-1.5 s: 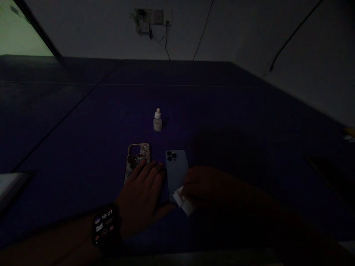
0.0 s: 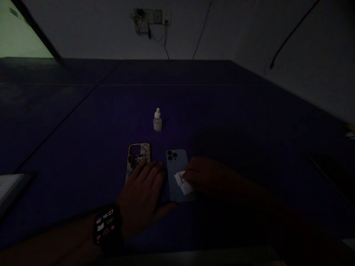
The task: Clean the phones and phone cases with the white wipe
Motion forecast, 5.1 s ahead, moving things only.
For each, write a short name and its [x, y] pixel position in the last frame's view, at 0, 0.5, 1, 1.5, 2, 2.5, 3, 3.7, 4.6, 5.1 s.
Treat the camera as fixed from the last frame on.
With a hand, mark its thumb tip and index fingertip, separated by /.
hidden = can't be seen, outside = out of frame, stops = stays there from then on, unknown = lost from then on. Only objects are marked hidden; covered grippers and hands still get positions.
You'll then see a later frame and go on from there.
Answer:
white wipe: [184, 183] [184, 187] [185, 190] [185, 194] [181, 178] [171, 187] [180, 172] [183, 167] [176, 176] [181, 161]
right hand: [185, 183]/[186, 186] [191, 199]/[182, 199] unknown

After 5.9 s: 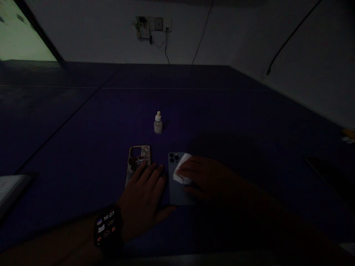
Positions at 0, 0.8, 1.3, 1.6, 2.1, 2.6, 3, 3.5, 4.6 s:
white wipe: [182, 169] [173, 159] [180, 155] [178, 160] [181, 157] [182, 164] [180, 168] [170, 184] [172, 157]
left hand: [175, 207]/[167, 179] [175, 207]/[167, 180] [175, 207]/[169, 179] [176, 205]/[172, 179] [175, 204]/[171, 180] [174, 203]/[170, 181] [174, 205]/[168, 174] stops
right hand: [182, 194]/[173, 181] [179, 179]/[171, 160] [183, 172]/[176, 155] [182, 179]/[173, 161] [182, 176]/[173, 161] [185, 176]/[178, 164] [182, 186]/[174, 172] [176, 206]/[167, 183] [175, 180]/[168, 159]

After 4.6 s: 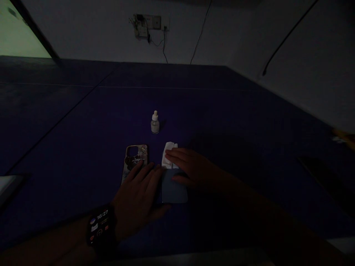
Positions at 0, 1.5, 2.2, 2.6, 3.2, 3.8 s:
white wipe: [169, 156] [178, 161] [173, 164] [174, 165] [182, 157] [171, 183]
right hand: [172, 180]/[164, 159] [179, 179]/[170, 164] [180, 186]/[170, 167] [181, 187]/[170, 169] [181, 180]/[172, 165] [181, 199]/[168, 191]

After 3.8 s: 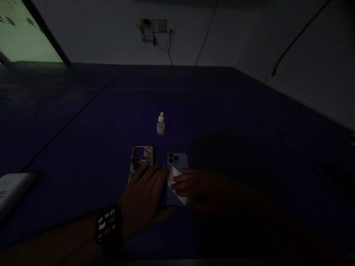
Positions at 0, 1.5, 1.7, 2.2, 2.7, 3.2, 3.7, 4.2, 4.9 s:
white wipe: [177, 185] [182, 188] [182, 190] [207, 149] [199, 151] [205, 145] [206, 133] [178, 133] [179, 134]
left hand: [175, 207]/[170, 173] [176, 207]/[171, 172] [176, 207]/[171, 172] [177, 207]/[173, 171] [135, 143]/[140, 142] [134, 146]/[140, 146] [137, 148]/[140, 148] stops
right hand: [187, 202]/[173, 193] [191, 210]/[180, 207] [194, 212]/[182, 203] [204, 156]/[202, 156] [200, 148]/[199, 144] [202, 155]/[202, 155] [209, 140]/[204, 138] [191, 136]/[182, 138] [143, 202]/[137, 188]

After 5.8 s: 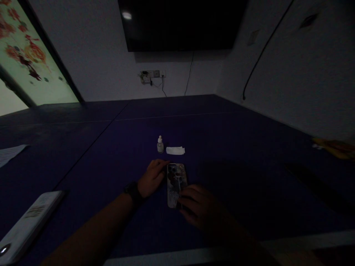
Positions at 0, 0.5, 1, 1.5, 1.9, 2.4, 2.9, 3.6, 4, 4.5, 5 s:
patterned phone case: [177, 185] [178, 186] [177, 186] [179, 186] [179, 187] [180, 185] [179, 185] [173, 183] [166, 180] [180, 181] [178, 185]
left hand: [163, 171]/[173, 161] [164, 174]/[173, 164] [168, 173]/[171, 166] [170, 178]/[168, 168] [172, 183]/[169, 171] [177, 216]/[169, 171] [177, 214]/[172, 172] [158, 164]/[174, 169] [152, 157]/[169, 168] [145, 155]/[153, 160] [156, 163]/[157, 165]
right hand: [182, 207]/[176, 204] [184, 209]/[177, 206] [183, 210]/[176, 200] [178, 175]/[177, 162] [171, 177]/[172, 165] [179, 166]/[181, 171] [176, 165]/[181, 170] [174, 158]/[175, 161] [172, 157]/[172, 159] [181, 160]/[181, 163] [179, 162]/[181, 166]

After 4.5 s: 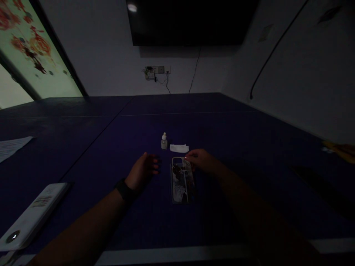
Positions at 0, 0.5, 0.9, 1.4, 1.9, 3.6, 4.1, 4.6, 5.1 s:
blue smartphone: [183, 184] [183, 184] [183, 184] [183, 184] [181, 183] [168, 166] [165, 166] [162, 159] [170, 160]
patterned phone case: [183, 180] [180, 183] [179, 183] [174, 168] [145, 161] [165, 167] [165, 168] [164, 160] [172, 162]
left hand: [148, 152]/[156, 157] [159, 160]/[160, 162] [193, 177]/[174, 175] [188, 174]/[173, 160] [140, 154]/[153, 149] [156, 153]/[171, 152] [158, 155]/[174, 155] [173, 166]/[164, 147] [165, 160]/[160, 147]
right hand: [184, 158]/[184, 161] [183, 160]/[184, 164] [187, 155]/[186, 159] [188, 156]/[185, 159] [169, 170]/[179, 166] unknown

